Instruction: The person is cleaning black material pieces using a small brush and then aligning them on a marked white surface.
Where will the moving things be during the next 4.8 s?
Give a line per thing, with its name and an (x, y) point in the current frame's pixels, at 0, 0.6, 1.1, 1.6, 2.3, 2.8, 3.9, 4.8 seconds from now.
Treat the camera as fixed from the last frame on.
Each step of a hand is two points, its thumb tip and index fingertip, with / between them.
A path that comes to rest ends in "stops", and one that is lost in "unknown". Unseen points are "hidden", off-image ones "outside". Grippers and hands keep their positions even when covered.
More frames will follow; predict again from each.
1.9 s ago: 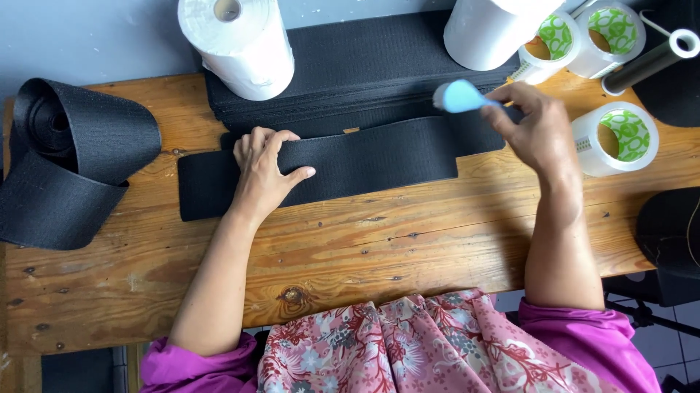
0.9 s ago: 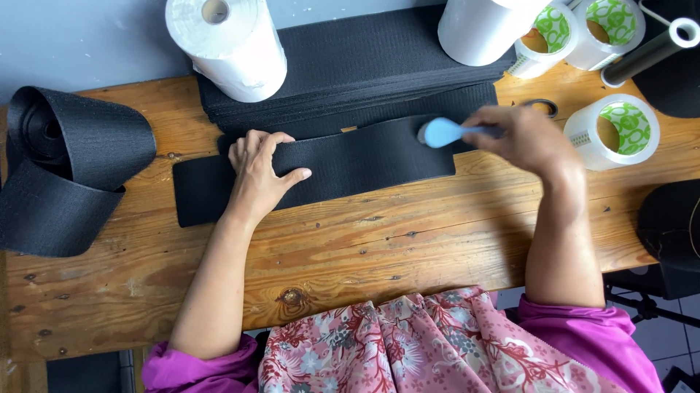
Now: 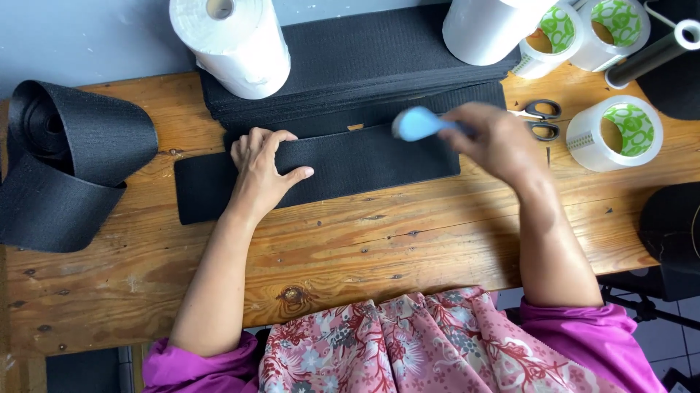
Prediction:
small blue brush: (427, 124) (486, 114) (439, 137) (386, 146) (436, 118) (471, 121) (439, 127) (424, 119)
right hand: (445, 136)/(443, 126) (499, 114)/(502, 119) (459, 139)/(457, 132) (403, 148)/(403, 139) (452, 120)/(457, 116) (479, 119)/(495, 117) (456, 131)/(457, 124) (441, 126)/(440, 117)

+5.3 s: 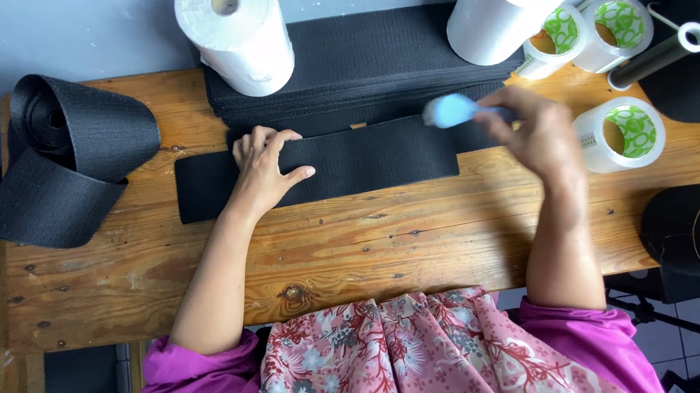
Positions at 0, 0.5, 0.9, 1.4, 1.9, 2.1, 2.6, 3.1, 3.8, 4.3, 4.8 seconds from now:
small blue brush: (459, 110) (466, 120) (431, 114) (393, 134) (514, 106) (531, 109) (413, 132) (361, 167) (336, 187) (323, 209) (349, 172)
black fabric strip: (322, 166) (322, 165) (323, 166) (320, 169) (392, 173) (422, 176) (431, 172) (428, 161) (425, 158) (426, 161) (428, 163)
left hand: (312, 171)/(297, 139) (310, 171)/(298, 139) (310, 171)/(297, 138) (310, 172)/(298, 136) (295, 161)/(292, 149) (308, 177)/(309, 153) (328, 167)/(325, 154) (305, 173)/(307, 154) (306, 172)/(307, 162) stops
right hand: (479, 118)/(481, 110) (486, 127)/(485, 114) (441, 122)/(446, 112) (405, 142)/(406, 120) (511, 111)/(513, 110) (538, 118)/(539, 109) (446, 136)/(435, 131) (377, 171)/(377, 161) (353, 192)/(353, 184) (339, 212)/(339, 204) (368, 177)/(367, 167)

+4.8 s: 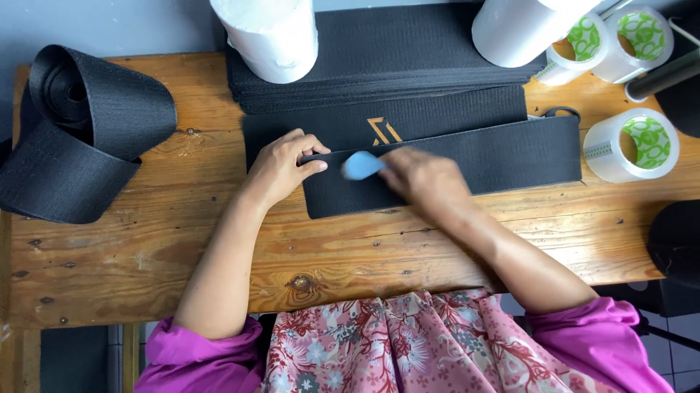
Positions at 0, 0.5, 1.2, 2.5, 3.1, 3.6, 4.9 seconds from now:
small blue brush: (366, 165) (505, 131) (583, 140) (451, 175) (435, 170) (386, 174) (406, 162)
black fabric strip: (446, 162) (450, 174) (454, 159) (389, 165) (411, 146) (411, 170) (379, 182)
left hand: (323, 164)/(323, 154) (323, 164)/(326, 155) (274, 173)/(269, 163) (256, 161)/(252, 155) (381, 219)/(361, 117) (300, 204)/(341, 114) (281, 206)/(281, 161)
right hand: (385, 171)/(384, 162) (513, 147)/(510, 129) (582, 130)/(590, 124) (463, 186)/(464, 194) (453, 181)/(453, 178) (421, 192)/(417, 176) (429, 177)/(434, 171)

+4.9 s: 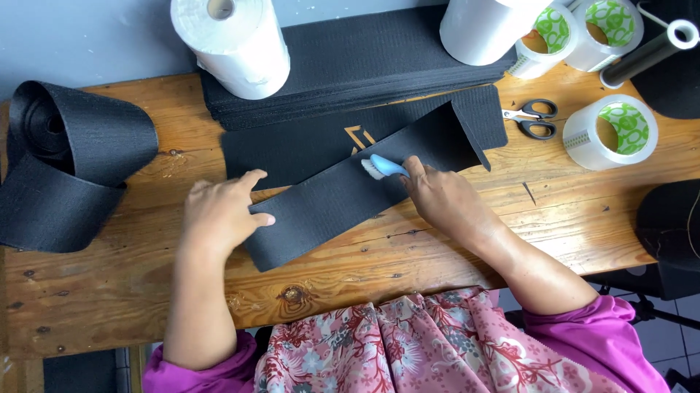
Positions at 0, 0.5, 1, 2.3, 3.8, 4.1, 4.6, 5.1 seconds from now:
small blue brush: (385, 167) (376, 175) (379, 183) (477, 127) (515, 100) (460, 162) (478, 167) (425, 153)
black fabric strip: (361, 188) (348, 178) (352, 174) (387, 166) (390, 164) stops
left hand: (265, 220)/(262, 175) (231, 177)/(234, 160) (361, 211)/(363, 170) (402, 202)/(416, 173) stops
right hand: (408, 180)/(414, 173) (398, 188)/(404, 177) (398, 184)/(405, 180) (494, 132)/(505, 138) (534, 100)/(541, 122) (472, 158)/(495, 172) (490, 163)/(505, 172) (444, 152)/(450, 152)

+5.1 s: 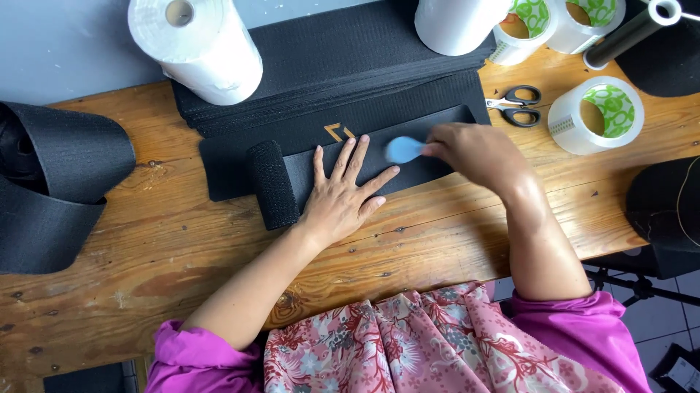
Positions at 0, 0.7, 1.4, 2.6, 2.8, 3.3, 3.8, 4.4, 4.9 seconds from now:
small blue brush: (408, 150) (399, 130) (361, 147) (359, 138) (320, 170) (302, 169) (226, 207) (484, 85) (476, 80)
black fabric strip: (372, 159) (366, 165) (339, 177) (336, 180) (337, 177) (337, 177) (340, 177) (336, 177) (345, 169)
left hand: (384, 198)/(398, 168) (378, 201)/(387, 169) (309, 212)/(298, 163) (307, 215)/(295, 162) (296, 213)/(284, 158) (202, 193)/(205, 175) (198, 188)/(208, 177) (193, 186)/(206, 179) (202, 182)/(203, 185)
right hand: (427, 148)/(434, 147) (412, 140)/(421, 154) (375, 160)/(378, 150) (376, 154)/(368, 132) (336, 182)/(328, 162) (320, 180)/(306, 163) (244, 218)/(230, 200) (462, 122)/(497, 91) (473, 113)/(471, 118)

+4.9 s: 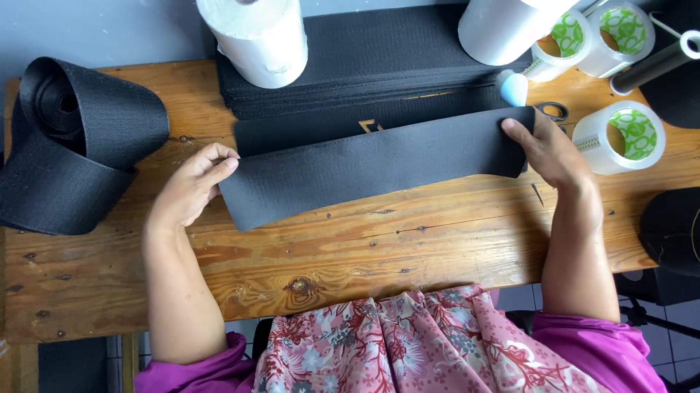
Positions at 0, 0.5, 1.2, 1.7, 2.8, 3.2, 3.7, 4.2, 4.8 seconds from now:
small blue brush: (514, 91) (507, 134) (456, 130) (466, 163) (373, 180) (428, 150) (483, 89) (511, 85) (482, 102)
black fabric strip: (377, 163) (375, 199) (288, 244) (281, 271) (320, 205) (365, 174) (368, 159) (386, 146) (383, 137)
black and white logo backing card: (371, 122) (371, 122) (377, 135) (359, 127) (390, 117) stops
left hand: (235, 162)/(236, 164) (246, 188)/(259, 177) (253, 204)/(266, 189) (255, 210)/(270, 197) (244, 184)/(269, 180) (263, 157)/(278, 149) (227, 153)/(229, 134) (283, 150)/(285, 120) (390, 167)/(389, 127)
right hand: (508, 121)/(503, 127) (515, 166)/(522, 160) (444, 163)/(462, 134) (455, 136)/(468, 141) (379, 193)/(361, 171) (427, 183)/(445, 158) (483, 116)/(489, 107) (483, 113)/(488, 95) (483, 120)/(496, 99)

